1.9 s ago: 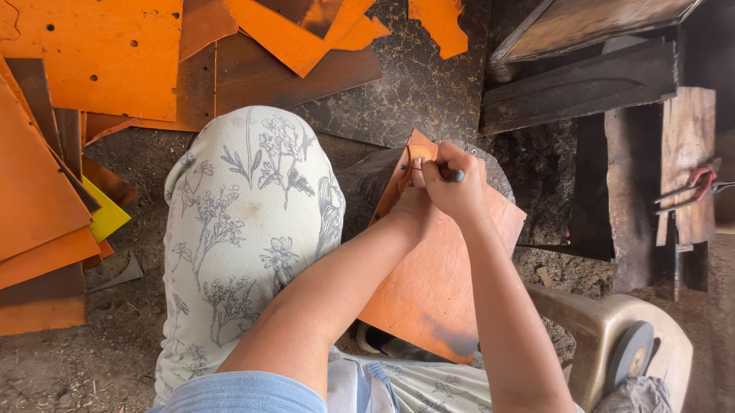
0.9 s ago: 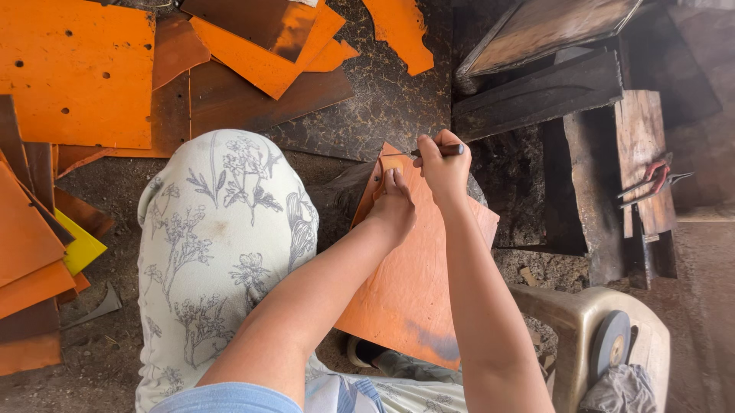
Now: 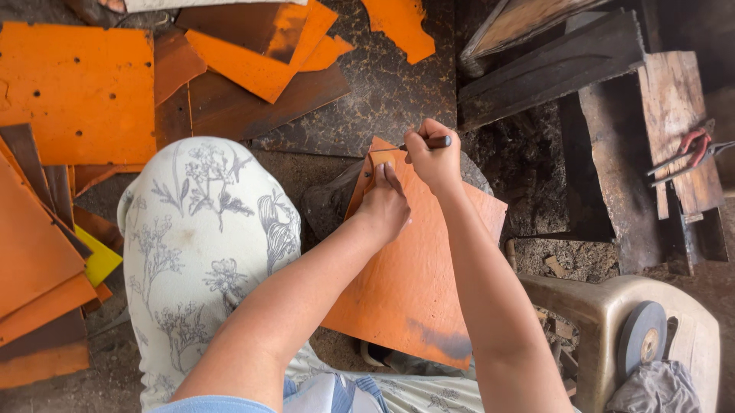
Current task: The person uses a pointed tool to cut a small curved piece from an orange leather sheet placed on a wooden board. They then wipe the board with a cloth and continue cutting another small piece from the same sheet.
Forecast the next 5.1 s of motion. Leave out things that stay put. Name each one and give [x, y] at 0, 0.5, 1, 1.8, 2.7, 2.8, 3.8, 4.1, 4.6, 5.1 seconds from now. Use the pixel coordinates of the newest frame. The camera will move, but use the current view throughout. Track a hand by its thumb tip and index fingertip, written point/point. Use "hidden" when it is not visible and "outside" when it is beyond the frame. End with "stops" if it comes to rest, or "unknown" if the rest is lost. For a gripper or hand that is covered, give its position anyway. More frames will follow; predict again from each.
pointed awl with dark wooden handle: [413, 146] [442, 151] [364, 138] [610, 325] [630, 338] [629, 339] [639, 354] [639, 353] [589, 313] [465, 191]
small curved orange template piece: [381, 162] [380, 165] [379, 166] [378, 167] [424, 206] [421, 211] [416, 201] [423, 197] [415, 200] [404, 194]
left hand: [403, 221]/[386, 194] [398, 221]/[386, 196] [397, 211]/[391, 188] [393, 152]/[386, 137] [418, 209]/[429, 187] [416, 218]/[429, 193] [406, 225]/[426, 193] [422, 181]/[430, 153] [399, 211]/[414, 187] [390, 206]/[406, 189]
right hand: [410, 134]/[419, 149] [427, 134]/[439, 152] [350, 125]/[364, 143] [620, 317]/[613, 322] [628, 321]/[628, 330] [628, 323]/[624, 332] [637, 335]/[632, 346] [638, 334]/[631, 347] [600, 298]/[588, 298] [464, 180]/[463, 190]

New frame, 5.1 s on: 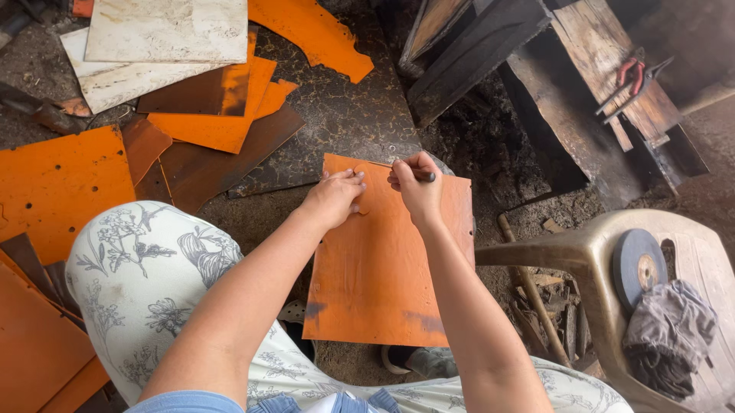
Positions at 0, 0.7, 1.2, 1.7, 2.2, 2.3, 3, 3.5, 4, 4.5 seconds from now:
pointed awl with dark wooden handle: [403, 170] [399, 159] [414, 206] [389, 243] [385, 239] [383, 238] [385, 233] [432, 220] [387, 175] [363, 168]
small curved orange template piece: [359, 193] [359, 187] [369, 191] [369, 191] [367, 195] [364, 195] [367, 193] [360, 178] stops
left hand: [353, 207]/[362, 188] [354, 207]/[362, 189] [359, 206]/[366, 182] [360, 206]/[366, 178] [354, 192]/[358, 189] [356, 188]/[357, 186] [351, 187]/[356, 187] [362, 208]/[363, 206] [391, 218]/[373, 189] [375, 207]/[381, 188]
right hand: [398, 161]/[401, 170] [396, 151]/[405, 164] [412, 197]/[416, 209] [389, 233]/[389, 247] [389, 235]/[391, 248] [384, 229]/[386, 242] [387, 222]/[394, 239] [436, 210]/[438, 224] [379, 158]/[389, 177] [355, 157]/[372, 171]

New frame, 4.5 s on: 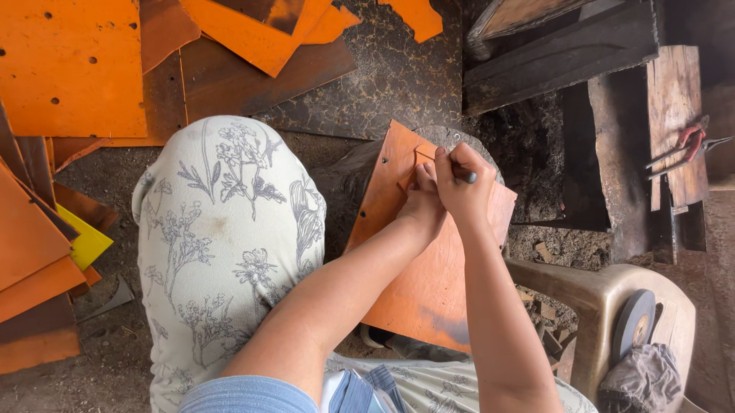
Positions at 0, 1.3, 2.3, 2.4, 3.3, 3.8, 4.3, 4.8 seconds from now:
pointed awl with dark wooden handle: [446, 164] [461, 140] [469, 138] [472, 145] [592, 275] [651, 321] [664, 333] [665, 333]
small curved orange template piece: [420, 164] [426, 159] [423, 159] [424, 161] [428, 181] [444, 198] [440, 199] [466, 166]
left hand: [418, 198]/[431, 180] [424, 204]/[426, 182] [418, 201]/[417, 183] [416, 200]/[417, 183] [430, 185]/[419, 162] [437, 202]/[441, 179] [444, 209]/[446, 159] [474, 173]/[471, 166]
right hand: [442, 149]/[455, 171] [457, 123]/[466, 145] [464, 122]/[473, 143] [470, 128]/[478, 148] [605, 262]/[595, 276] [671, 308]/[657, 320] [688, 321]/[672, 334] [687, 321]/[670, 331]

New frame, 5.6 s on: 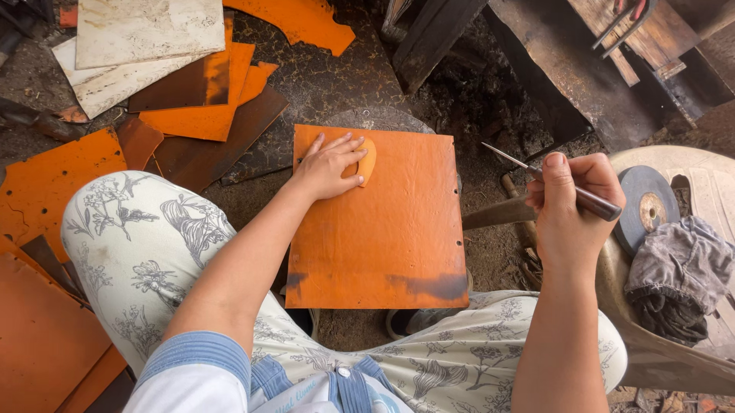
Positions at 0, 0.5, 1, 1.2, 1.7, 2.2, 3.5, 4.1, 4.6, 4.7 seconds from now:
pointed awl with dark wooden handle: [551, 180] [545, 178] [544, 173] [538, 169] [492, 159] [396, 140] [401, 183] [380, 202] [375, 195] [375, 190]
left hand: [365, 181]/[367, 151] [369, 190]/[363, 145] [299, 126]/[293, 103] [315, 133]/[319, 121] [359, 178]/[361, 157] [359, 177]/[362, 157] [362, 175]/[366, 158] stops
right hand: [557, 154]/[556, 175] [551, 154]/[552, 174] [552, 148]/[549, 166] [546, 146]/[542, 164] [496, 140]/[491, 156] [394, 131]/[393, 137] [399, 174]/[398, 184] [382, 192]/[380, 205] [371, 181]/[373, 195] [372, 179]/[374, 194]

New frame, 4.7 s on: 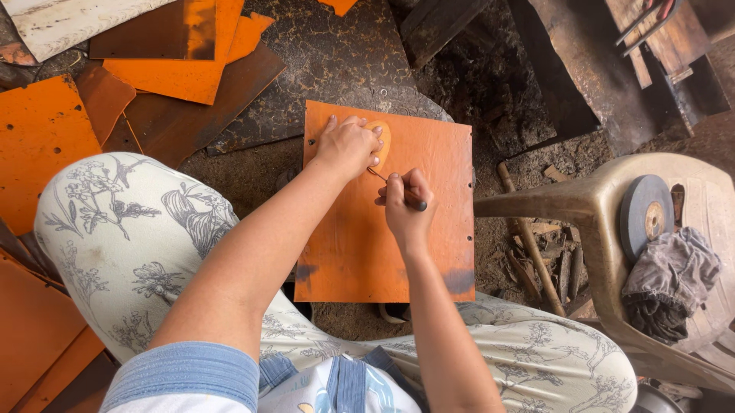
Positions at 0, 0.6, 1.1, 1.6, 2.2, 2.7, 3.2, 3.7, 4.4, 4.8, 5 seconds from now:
pointed awl with dark wooden handle: [396, 188] [458, 173] [394, 130] [380, 130] [382, 130] [386, 140] [386, 150] [397, 111] [389, 109] [574, 81] [609, 147]
small curved orange template piece: [380, 141] [371, 137] [381, 139] [388, 136] [398, 128] [398, 128] [395, 122] [386, 139] [375, 138] [374, 136] [382, 137]
left hand: [373, 162]/[379, 144] [382, 169]/[380, 168] [395, 175]/[390, 151] [394, 165]/[406, 146] [393, 161]/[411, 145] [394, 154]/[407, 140] [402, 159]/[414, 139] [411, 178]/[399, 152] [412, 186]/[390, 151] [403, 184]/[393, 157] [397, 139]/[388, 112]
right hand: [393, 176]/[394, 192] [464, 156]/[462, 170] [381, 121]/[395, 127] [369, 125]/[381, 126] [371, 126]/[387, 128] [379, 140]/[393, 146] [374, 147]/[386, 155] [391, 93]/[400, 110] [380, 95]/[399, 108] [553, 54]/[560, 70] [599, 135]/[604, 143]

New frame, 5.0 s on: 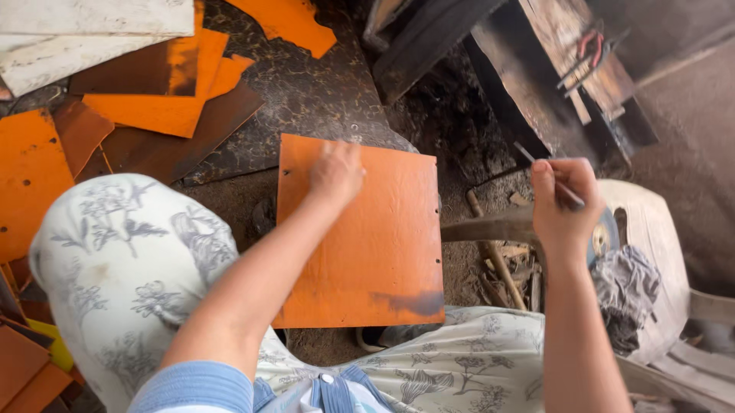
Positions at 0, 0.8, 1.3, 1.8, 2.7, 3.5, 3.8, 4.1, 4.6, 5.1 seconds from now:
pointed awl with dark wooden handle: [549, 177] [535, 197] [531, 197] [524, 195] [502, 196] [495, 195] [488, 189] [423, 159] [402, 156] [414, 149]
small curved orange template piece: [352, 168] [385, 171] [380, 172] [375, 177] [374, 179] [373, 185] [368, 182] [368, 179] [363, 179] [380, 182]
left hand: [364, 169]/[356, 145] [388, 178]/[387, 180] [360, 164]/[366, 145] [377, 196]/[384, 168] [365, 204]/[369, 162] [369, 203]/[376, 172] [368, 200]/[372, 169] [363, 197]/[367, 170] [360, 198]/[366, 171] [379, 207]/[384, 180]
right hand: [539, 166]/[545, 173] [520, 182]/[528, 188] [515, 183]/[524, 188] [506, 182]/[517, 186] [485, 186]/[494, 188] [477, 184]/[488, 188] [476, 177]/[481, 181] [415, 149]/[417, 158] [395, 145]/[400, 159] [404, 138]/[406, 147]

